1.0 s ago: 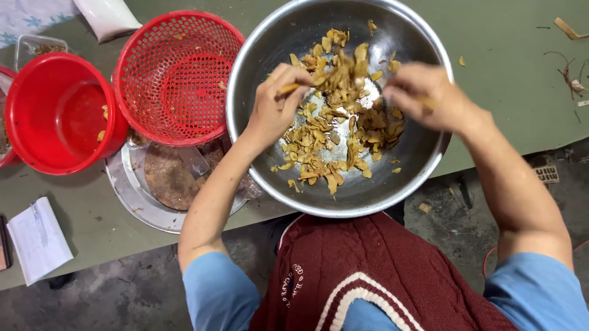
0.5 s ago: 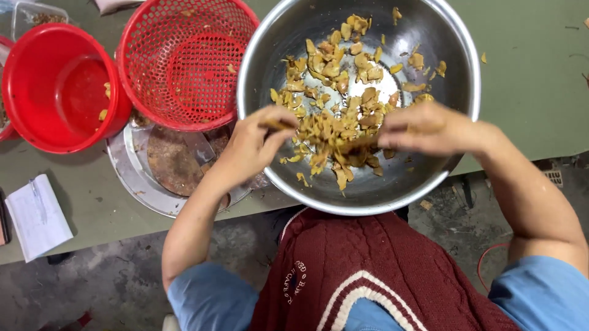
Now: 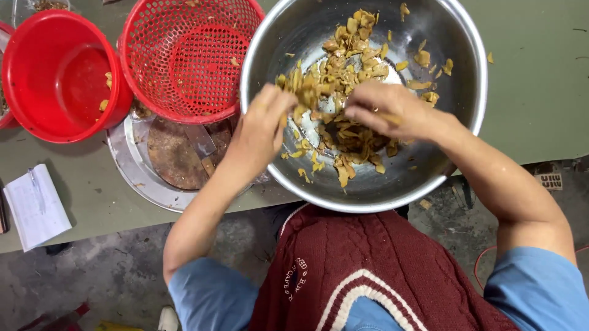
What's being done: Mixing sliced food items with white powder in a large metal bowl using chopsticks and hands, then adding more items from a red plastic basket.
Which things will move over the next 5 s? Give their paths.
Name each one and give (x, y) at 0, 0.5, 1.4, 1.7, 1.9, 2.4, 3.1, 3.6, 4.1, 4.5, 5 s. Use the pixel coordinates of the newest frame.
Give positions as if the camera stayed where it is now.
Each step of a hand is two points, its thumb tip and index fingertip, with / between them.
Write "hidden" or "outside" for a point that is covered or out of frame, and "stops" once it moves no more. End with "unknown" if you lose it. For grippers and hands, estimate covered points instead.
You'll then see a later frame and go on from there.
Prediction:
wooden chopstick: (287, 109) (305, 137) (295, 135) (308, 64) (344, 103) (346, 107) (334, 149) (310, 57) (300, 117) (316, 54) (275, 152)
wooden chopstick: (364, 110) (421, 127) (397, 133) (409, 52) (444, 89) (463, 92) (455, 142) (413, 65) (405, 128) (403, 58) (385, 153)
pile of yellow-brown food slices: (348, 101) (356, 101) (351, 102) (353, 100) (358, 100) (364, 100) (360, 97) (354, 97) (355, 103) (355, 101) (349, 106)
left hand: (275, 111)/(292, 108) (304, 138)/(310, 141) (298, 138)/(305, 136) (312, 65)/(319, 63) (346, 102)/(358, 105) (354, 111)/(361, 110) (341, 151)/(346, 153) (308, 55)/(311, 60) (307, 121)/(314, 120) (317, 54)/(323, 55) (276, 153)/(287, 151)
right hand: (349, 111)/(352, 114) (416, 131)/(408, 139) (389, 136)/(394, 144) (407, 60)/(410, 55) (442, 94)/(451, 97) (449, 98)/(452, 102) (442, 152)/(443, 158) (400, 65)/(402, 71) (393, 133)/(395, 140) (389, 56)/(391, 61) (372, 152)/(372, 164)

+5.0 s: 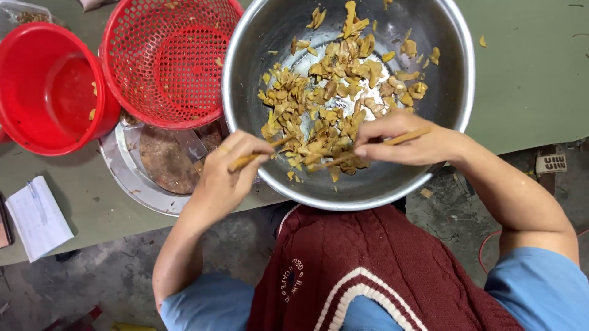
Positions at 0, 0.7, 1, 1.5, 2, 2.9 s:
wooden chopstick: (260, 154) (258, 139) (248, 158) (297, 169) (280, 152) (289, 152)
wooden chopstick: (373, 149) (370, 138) (372, 164) (404, 115) (388, 110) (405, 130)
left hand: (262, 155)/(273, 152) (265, 140)/(270, 138) (250, 160)/(252, 157) (311, 165)/(315, 163) (291, 146)/(293, 145) (291, 150)/(300, 146)
right hand: (359, 149)/(360, 160) (355, 146)/(360, 151) (356, 172)/(359, 175) (387, 113)/(391, 106) (372, 114)/(370, 110) (395, 136)/(385, 127)

